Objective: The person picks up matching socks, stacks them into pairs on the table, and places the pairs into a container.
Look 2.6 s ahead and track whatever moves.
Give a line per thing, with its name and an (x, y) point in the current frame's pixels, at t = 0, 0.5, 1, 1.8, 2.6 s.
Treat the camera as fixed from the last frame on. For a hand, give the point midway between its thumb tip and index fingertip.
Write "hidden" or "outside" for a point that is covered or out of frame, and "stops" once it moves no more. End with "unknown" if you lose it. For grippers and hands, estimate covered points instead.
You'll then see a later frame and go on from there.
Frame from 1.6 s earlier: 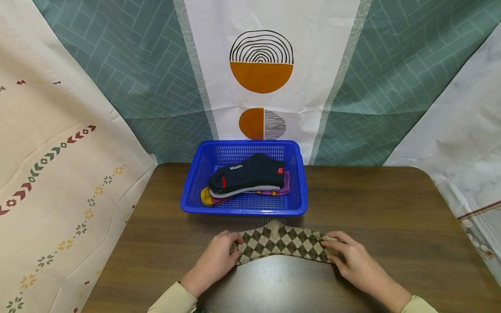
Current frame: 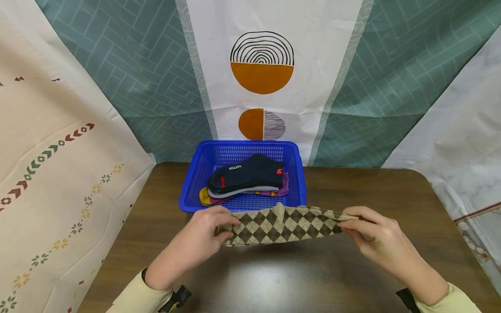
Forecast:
beige and brown argyle sock pair: (283, 225) (254, 168) (243, 164) (243, 166) hidden
left hand: (233, 229) (209, 179) (205, 175) (209, 182) unknown
right hand: (342, 229) (300, 176) (276, 167) (277, 164) unknown

